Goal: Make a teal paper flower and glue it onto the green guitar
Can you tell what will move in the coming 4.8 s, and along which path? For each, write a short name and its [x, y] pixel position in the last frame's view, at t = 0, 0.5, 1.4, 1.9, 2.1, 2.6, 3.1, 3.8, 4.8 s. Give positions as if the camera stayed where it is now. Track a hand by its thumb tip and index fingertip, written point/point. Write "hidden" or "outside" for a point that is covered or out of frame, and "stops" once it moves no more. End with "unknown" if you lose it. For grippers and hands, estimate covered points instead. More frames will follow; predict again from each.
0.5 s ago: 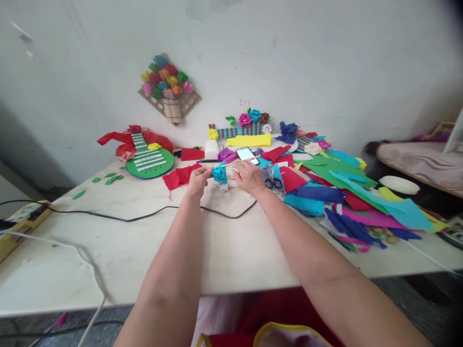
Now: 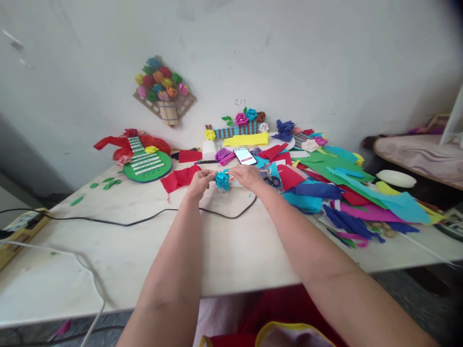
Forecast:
teal paper flower: [223, 180] [224, 181] [225, 182] [225, 182] [224, 182] [220, 176] [218, 168] [225, 173] [222, 181]
thin wooden stick: [226, 171] hidden hidden hidden hidden hidden hidden [234, 158] [224, 161]
left hand: [218, 173]/[217, 177] [221, 173]/[220, 177] [220, 179]/[220, 174] [220, 179]/[221, 173] [219, 178]/[220, 173] [214, 175]/[214, 171] [210, 172]/[208, 167] [212, 166]/[216, 164] [219, 174]/[217, 175]
right hand: [230, 172]/[229, 173] [229, 174]/[226, 173] [231, 175]/[226, 174] [230, 174]/[227, 174] [229, 174]/[228, 173] [239, 169]/[241, 172] [232, 170]/[234, 177] [233, 167]/[234, 170] [225, 164]/[228, 173]

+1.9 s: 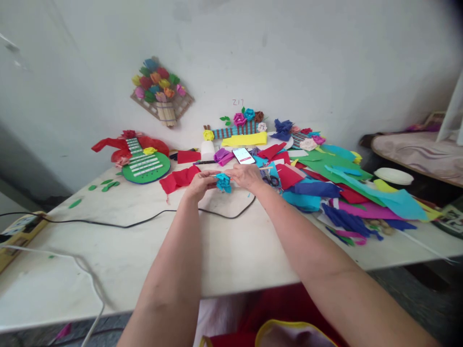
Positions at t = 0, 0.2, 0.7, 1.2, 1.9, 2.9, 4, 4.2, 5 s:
teal paper flower: [224, 182] [223, 182] [219, 176] [216, 168] [224, 173] [220, 182] [218, 178] [220, 178] [221, 182]
thin wooden stick: hidden hidden hidden hidden [232, 158] [222, 161] [223, 165] [224, 167] [228, 172]
left hand: [219, 179]/[220, 174] [218, 178]/[219, 174] [213, 176]/[213, 171] [209, 172]/[207, 168] [210, 166]/[214, 165] [218, 174]/[216, 176] [216, 172]/[213, 173] [216, 173]/[214, 173] [220, 175]/[217, 176]
right hand: [229, 175]/[226, 174] [228, 174]/[227, 173] [238, 169]/[240, 172] [231, 170]/[233, 177] [232, 167]/[233, 170] [224, 164]/[227, 173] [227, 167]/[225, 170] [227, 169]/[223, 168] [227, 172]/[221, 169]

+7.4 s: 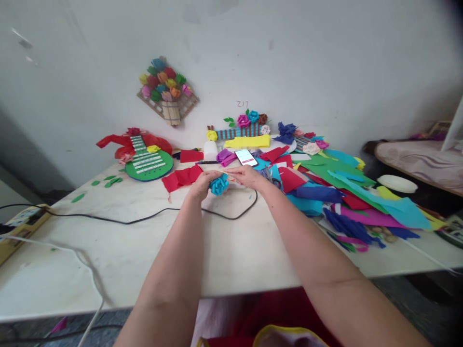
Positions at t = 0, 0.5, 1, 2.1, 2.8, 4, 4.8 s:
thin wooden stick: [230, 173] hidden hidden hidden hidden [253, 177] [259, 178]

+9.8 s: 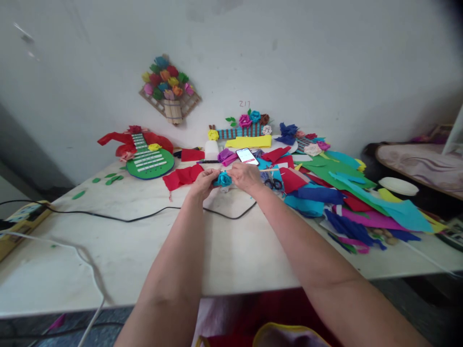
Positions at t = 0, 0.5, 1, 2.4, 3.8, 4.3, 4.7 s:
teal paper flower: [224, 179] [226, 179] [225, 179] [213, 167] [214, 168] [222, 171] [223, 172]
white hot glue gun: hidden hidden hidden [227, 184] [241, 164] [244, 159] [244, 159]
thin wooden stick: [260, 171] [261, 171] [261, 171] [220, 160] [217, 161] [225, 166] [227, 165]
left hand: [222, 171]/[220, 175] [224, 178]/[221, 170] [227, 179]/[224, 171] [218, 171]/[213, 164] [219, 170]/[212, 163] [224, 173]/[219, 165] [219, 168]/[220, 165]
right hand: [229, 173]/[230, 177] [231, 172]/[231, 176] [232, 173]/[231, 176] [237, 189]/[234, 180] [237, 176]/[238, 173] [235, 173]/[236, 171] [236, 172]/[237, 173]

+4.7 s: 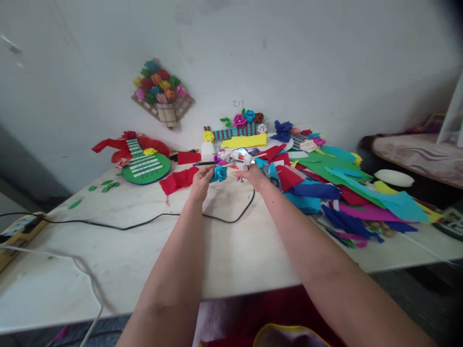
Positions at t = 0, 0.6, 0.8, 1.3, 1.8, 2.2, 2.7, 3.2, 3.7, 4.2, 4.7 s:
teal paper flower: [220, 173] [217, 173] [214, 172] [214, 171] [215, 173] [214, 173] [213, 171] [211, 170] [211, 170] [194, 170] [207, 168]
white hot glue gun: [240, 159] [238, 159] [238, 161] [237, 164] [237, 165] [237, 166] [236, 166] [235, 166] [234, 167] [229, 177] [225, 186]
thin wooden stick: [224, 166] [220, 164] [214, 163] [213, 163] [213, 165] [213, 164] [213, 163] [213, 163] [213, 163] [206, 155] [219, 158]
left hand: [215, 169]/[216, 166] [214, 168]/[213, 166] [212, 166]/[210, 166] [210, 166]/[209, 166] [211, 166]/[211, 165] [209, 166]/[210, 165] [208, 166]/[209, 165] [207, 166]/[208, 165] [206, 166]/[207, 165] [187, 166]/[189, 166] [200, 162]/[201, 163]

